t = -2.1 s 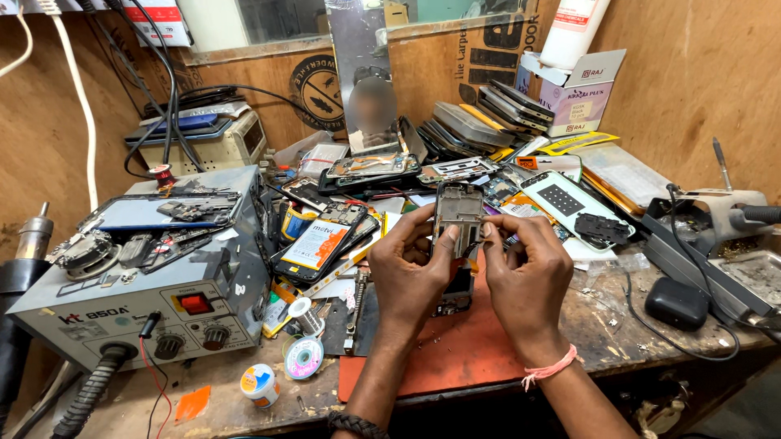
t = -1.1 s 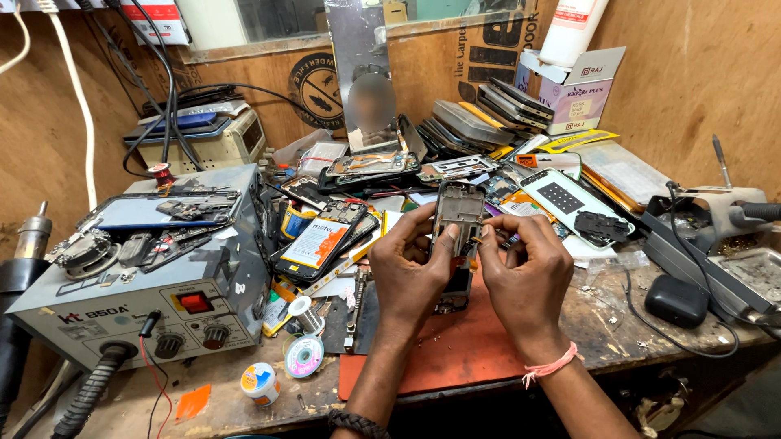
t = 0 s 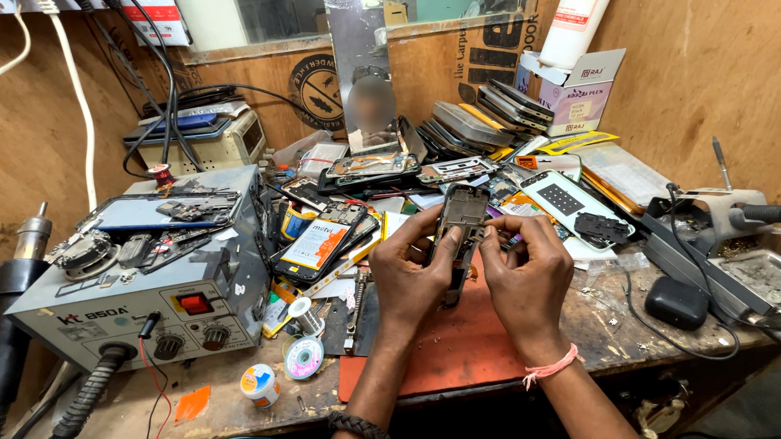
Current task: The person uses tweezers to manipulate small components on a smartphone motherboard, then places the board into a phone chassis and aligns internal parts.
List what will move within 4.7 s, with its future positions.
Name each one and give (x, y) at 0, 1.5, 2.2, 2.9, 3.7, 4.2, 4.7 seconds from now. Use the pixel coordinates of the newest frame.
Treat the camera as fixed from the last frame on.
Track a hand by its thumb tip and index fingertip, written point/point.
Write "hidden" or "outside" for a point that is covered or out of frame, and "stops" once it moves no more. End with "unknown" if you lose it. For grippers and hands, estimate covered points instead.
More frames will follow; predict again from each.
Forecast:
left hand: (453, 233)/(447, 203) (464, 240)/(458, 207) (466, 245)/(465, 223) (472, 252)/(464, 206) (449, 230)/(446, 220) stops
right hand: (489, 229)/(494, 225) (511, 218)/(513, 220) (544, 213)/(541, 205) (524, 212)/(520, 210) (491, 223)/(493, 221) (489, 228)/(491, 221) (489, 228)/(486, 218)

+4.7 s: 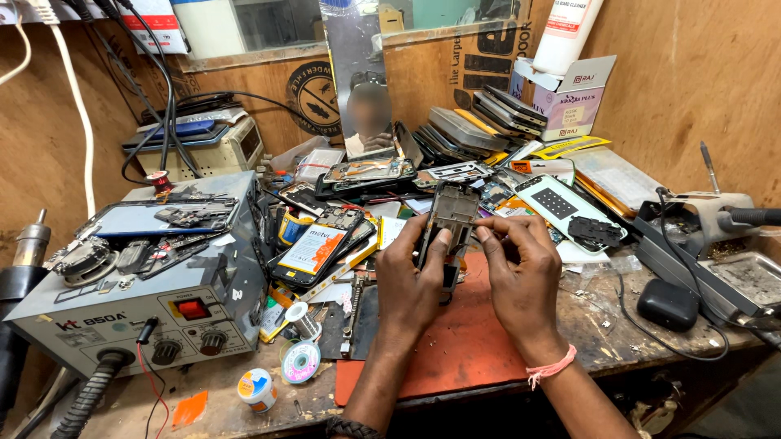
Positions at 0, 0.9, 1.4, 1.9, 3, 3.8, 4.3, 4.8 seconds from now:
phone chassis with orange flex cable: (448, 238) (448, 238) (434, 241) (434, 242) (427, 243) (437, 251) (437, 259) (438, 258)
left hand: (444, 232)/(439, 218) (445, 232)/(443, 219) (426, 223)/(431, 220) (405, 218)/(431, 223) (413, 228)/(417, 219) (433, 232)/(421, 220) (439, 224)/(432, 228) (394, 221)/(402, 211)
right hand: (483, 231)/(481, 221) (485, 228)/(483, 223) (493, 221)/(488, 213) (477, 228)/(478, 227) (474, 269)/(475, 266) (453, 248)/(450, 254) (441, 259)/(448, 258) (441, 257)/(452, 258)

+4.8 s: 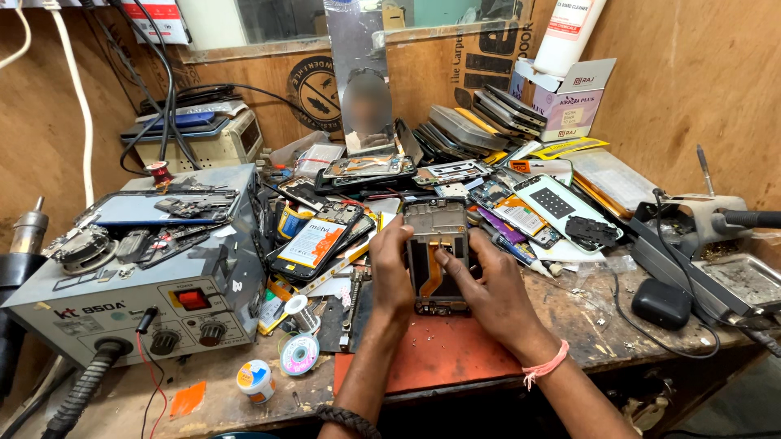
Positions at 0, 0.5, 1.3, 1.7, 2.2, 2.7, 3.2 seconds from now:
phone chassis with orange flex cable: (438, 256) (451, 254) (461, 251) (466, 252) (467, 253) (520, 226) (398, 230)
left hand: (395, 218)/(402, 208) (421, 206)/(440, 224) (434, 229)/(442, 214) (444, 241)/(451, 228) (435, 234)/(452, 229) (417, 214)/(418, 207) (380, 221)/(376, 216)
right hand: (441, 255)/(452, 256) (455, 247)/(459, 243) (469, 244)/(468, 238) (473, 249)/(469, 230) (474, 250)/(467, 233) (531, 222)/(529, 213) (459, 266)/(455, 247)

